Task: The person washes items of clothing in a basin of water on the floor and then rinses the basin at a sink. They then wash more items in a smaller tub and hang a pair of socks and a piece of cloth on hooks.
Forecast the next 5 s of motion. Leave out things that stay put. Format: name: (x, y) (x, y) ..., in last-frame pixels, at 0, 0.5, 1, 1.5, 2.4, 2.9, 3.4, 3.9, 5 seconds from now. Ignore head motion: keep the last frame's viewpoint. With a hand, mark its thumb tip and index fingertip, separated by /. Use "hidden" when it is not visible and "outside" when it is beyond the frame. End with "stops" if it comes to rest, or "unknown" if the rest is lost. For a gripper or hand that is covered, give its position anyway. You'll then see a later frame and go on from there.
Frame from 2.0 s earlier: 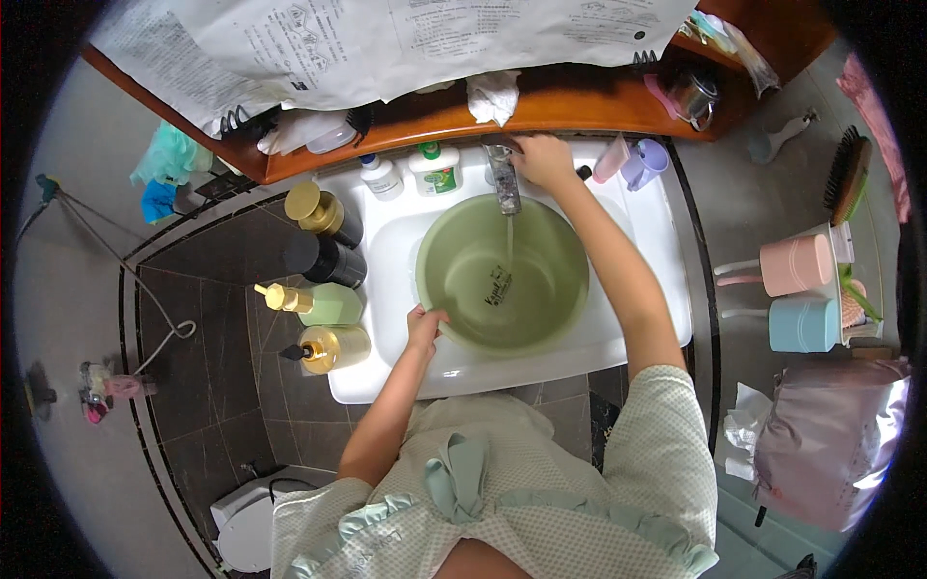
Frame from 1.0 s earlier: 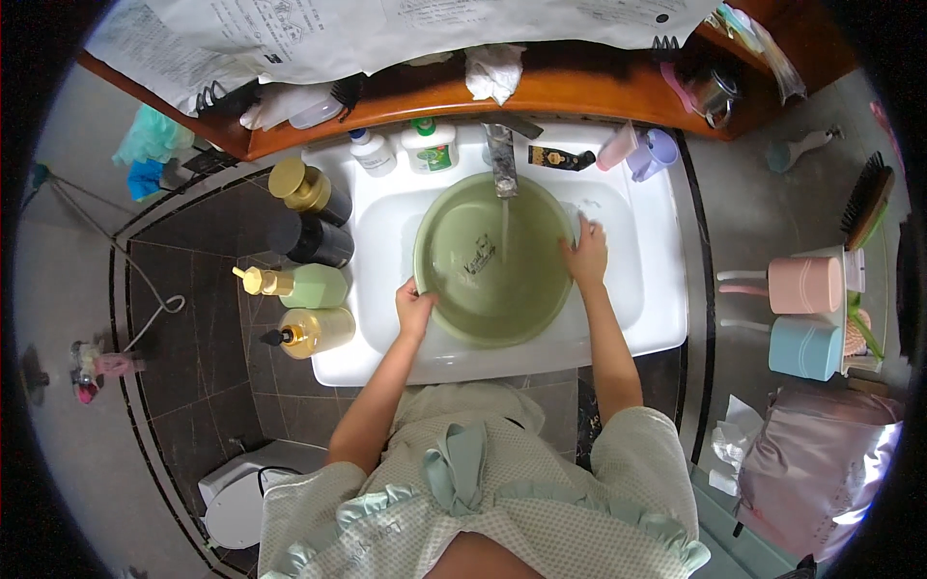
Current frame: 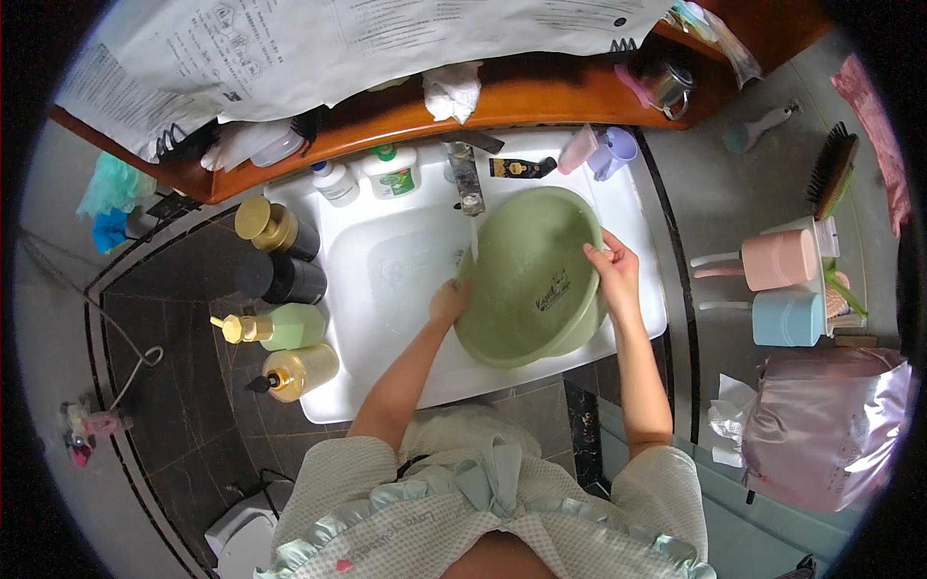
light green plastic basin: (530, 276) (473, 313) (418, 282) (443, 275) (519, 280) (513, 283) (524, 287) (529, 292) (505, 313)
left hand: (470, 284)/(458, 285) (388, 281)/(384, 294) (378, 317)/(373, 326) (380, 306)/(374, 297) (462, 271)/(449, 247) (517, 361)/(522, 347) (477, 303)/(479, 280) (474, 287)/(468, 253) (429, 321)/(428, 303)
right hand: (589, 248)/(590, 229) (549, 281)/(546, 288) (478, 250)/(475, 245) (510, 251)/(518, 254) (561, 301)/(581, 311) (555, 304)/(574, 315) (566, 336)/(579, 343) (573, 268)/(594, 277) (457, 301)/(451, 301)

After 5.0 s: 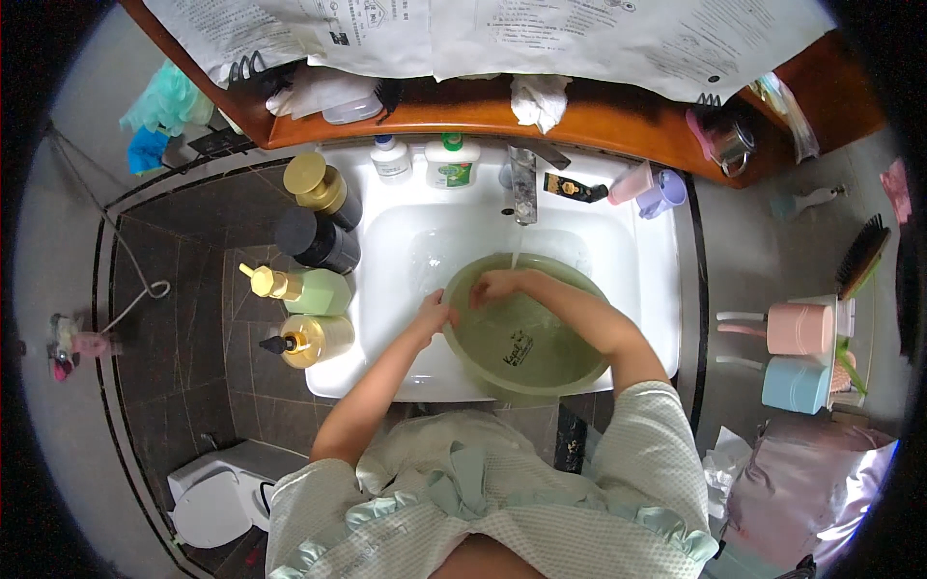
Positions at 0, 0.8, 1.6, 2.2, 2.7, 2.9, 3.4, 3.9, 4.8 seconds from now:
light green plastic basin: (527, 326) (487, 293) (476, 292) (465, 291) (460, 289) (465, 287) (522, 281) (591, 287) (485, 321)
left hand: (452, 318)/(454, 300) (421, 284)/(424, 262) (418, 292)/(423, 258) (391, 304)/(396, 269) (387, 300)/(393, 267) (396, 294)/(405, 262) (456, 261)/(450, 242) (511, 263)/(508, 257) (407, 309)/(426, 303)
right hand: (482, 305)/(475, 304) (513, 303)/(508, 293) (473, 361)/(464, 353) (404, 294)/(407, 264) (530, 286)/(541, 263) (532, 279)/(543, 262) (591, 290)/(598, 272) (611, 336)/(620, 307) (597, 302)/(580, 294)

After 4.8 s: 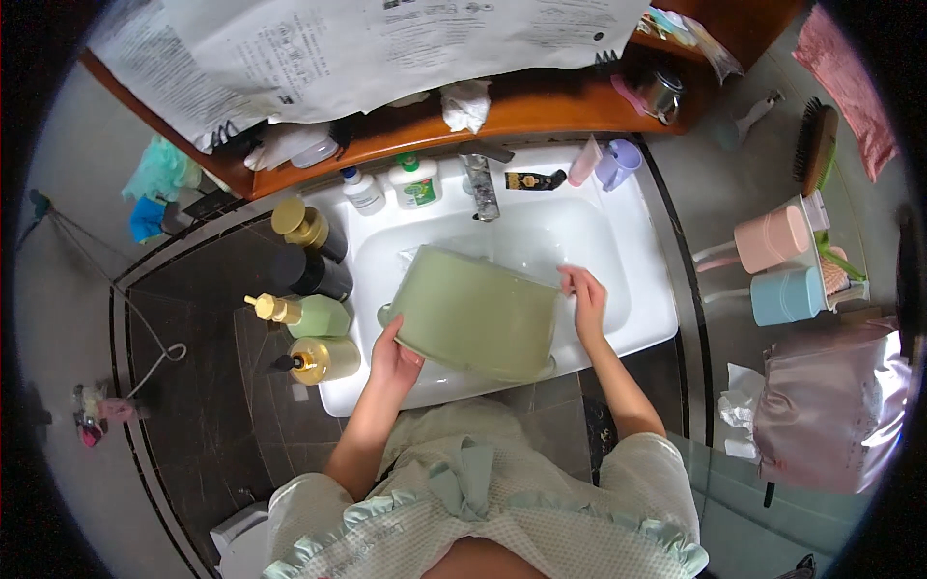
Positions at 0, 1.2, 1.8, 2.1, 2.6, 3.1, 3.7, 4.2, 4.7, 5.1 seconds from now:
light green plastic basin: (474, 314) (463, 307) (459, 306) (461, 307) (466, 308) (471, 287) (454, 299) (471, 346) (583, 465) (600, 559)
metal faucet lever: (491, 151) (491, 151) (491, 151) (491, 151) (492, 152) (494, 155) (509, 155) stops
left hand: (400, 315)/(417, 308) (402, 318)/(417, 310) (403, 320)/(417, 312) (407, 321)/(422, 316) (420, 328)/(431, 319) (429, 326)/(437, 314) (422, 337)/(427, 325) (401, 361)/(424, 349) (504, 411)/(512, 421) (565, 507)/(565, 512)
right hand: (576, 275)/(559, 272) (515, 229)/(497, 229) (518, 244)/(506, 257) (509, 229)/(485, 231) (512, 177)/(504, 156) (518, 193)/(508, 164) (516, 370)/(508, 327) (555, 413)/(568, 380) (603, 527)/(627, 524) outside

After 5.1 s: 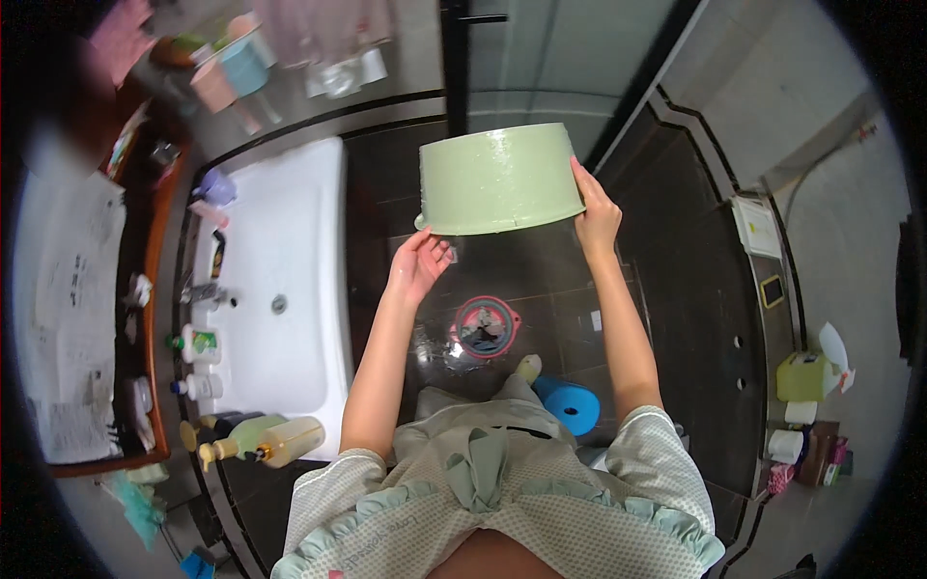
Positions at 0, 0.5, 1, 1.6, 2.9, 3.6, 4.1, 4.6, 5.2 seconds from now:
light green plastic basin: (500, 179) (678, 196) (737, 218) (773, 205) (784, 206) (774, 207) stops
left hand: (427, 228)/(436, 228) (610, 205)/(616, 213) (669, 224)/(670, 202) (722, 204)/(716, 201) (751, 234)/(738, 231) (739, 253)/(730, 240) (739, 260)/(732, 247) (724, 256)/(717, 244) (651, 237)/(644, 227)
right hand: (587, 193)/(576, 160) (718, 238)/(723, 210) (770, 267)/(776, 244) (804, 242)/(808, 228) (755, 248)/(753, 244) (751, 269)/(765, 266) (756, 282)/(780, 285) (757, 271)/(776, 271) (702, 244)/(712, 234)

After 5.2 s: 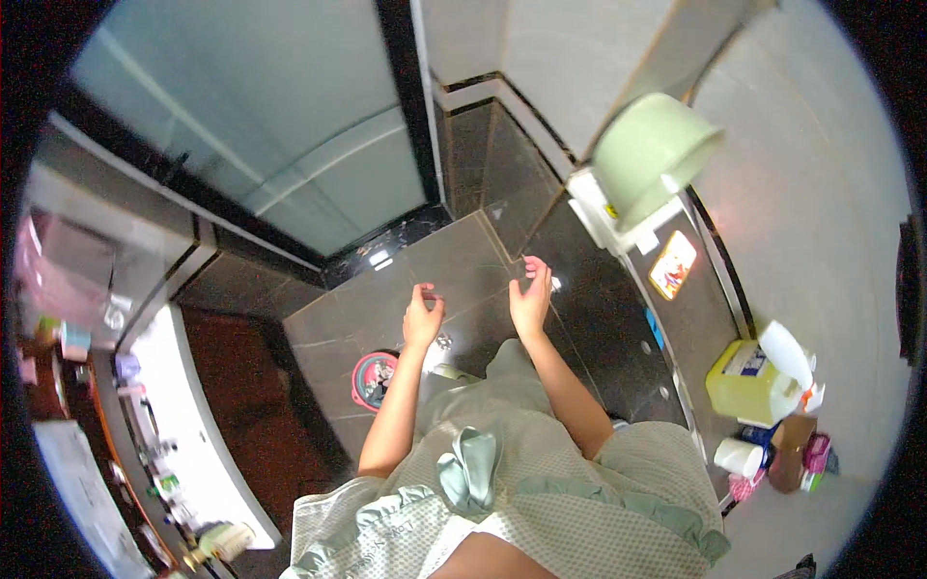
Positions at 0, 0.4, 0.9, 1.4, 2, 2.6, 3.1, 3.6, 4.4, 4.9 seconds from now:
pink and teal collapsible tub: (377, 382) (377, 382) (377, 382) (377, 382) (377, 382) (377, 382) (377, 382) (309, 392) (248, 400) (221, 385)
small pale pink cloth: hidden hidden hidden (395, 376) (395, 376) (395, 376) (395, 376) (334, 390) (265, 400) (232, 390)
left hand: (439, 299)/(430, 288) (347, 351)/(337, 346) (317, 403)/(312, 405) (394, 422)/(388, 442) (416, 405)/(413, 411) (408, 405)/(404, 408) (373, 422)/(371, 422) (312, 460)/(304, 464) (245, 467)/(239, 469) (208, 445)/(204, 445)
right hand: (516, 280)/(529, 260) (383, 299)/(375, 277) (308, 339)/(294, 333) (353, 358)/(346, 353) (396, 349)/(390, 337) (385, 348)/(379, 343) (368, 347)/(359, 340) (290, 370)/(277, 359) (210, 363)/(201, 359) (190, 353)/(183, 345)

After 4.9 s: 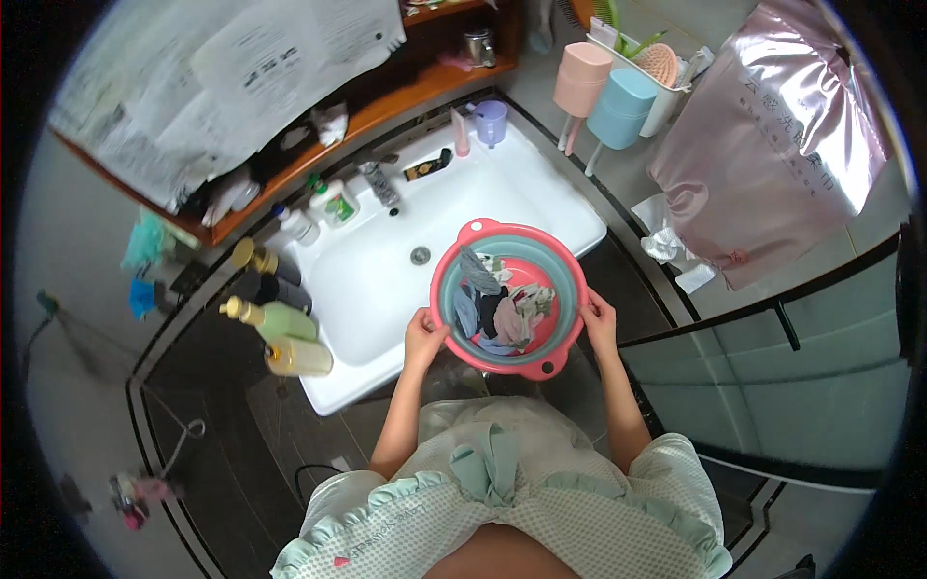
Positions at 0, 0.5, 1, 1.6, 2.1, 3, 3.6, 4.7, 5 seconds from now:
pink and teal collapsible tub: (508, 298) (544, 260) (554, 243) (548, 236) (538, 219) (462, 245) (454, 235) (453, 225) (453, 225)
small pale pink cloth: (508, 321) (540, 281) (548, 259) (539, 251) (531, 234) (461, 261) (456, 250) (455, 234) (463, 226)
left hand: (446, 328)/(442, 314) (486, 266)/(480, 256) (503, 232)/(493, 224) (490, 238)/(477, 209) (483, 225)/(474, 207) (420, 277)/(411, 264) (421, 268)/(405, 262) (445, 237)/(441, 233) (445, 208)/(442, 211)
right hand: (579, 308)/(582, 287) (607, 271)/(611, 257) (610, 251)/(615, 243) (598, 248)/(618, 232) (590, 238)/(602, 220) (510, 237)/(514, 221) (503, 241)/(504, 223) (463, 218)/(467, 216) (474, 200)/(474, 203)

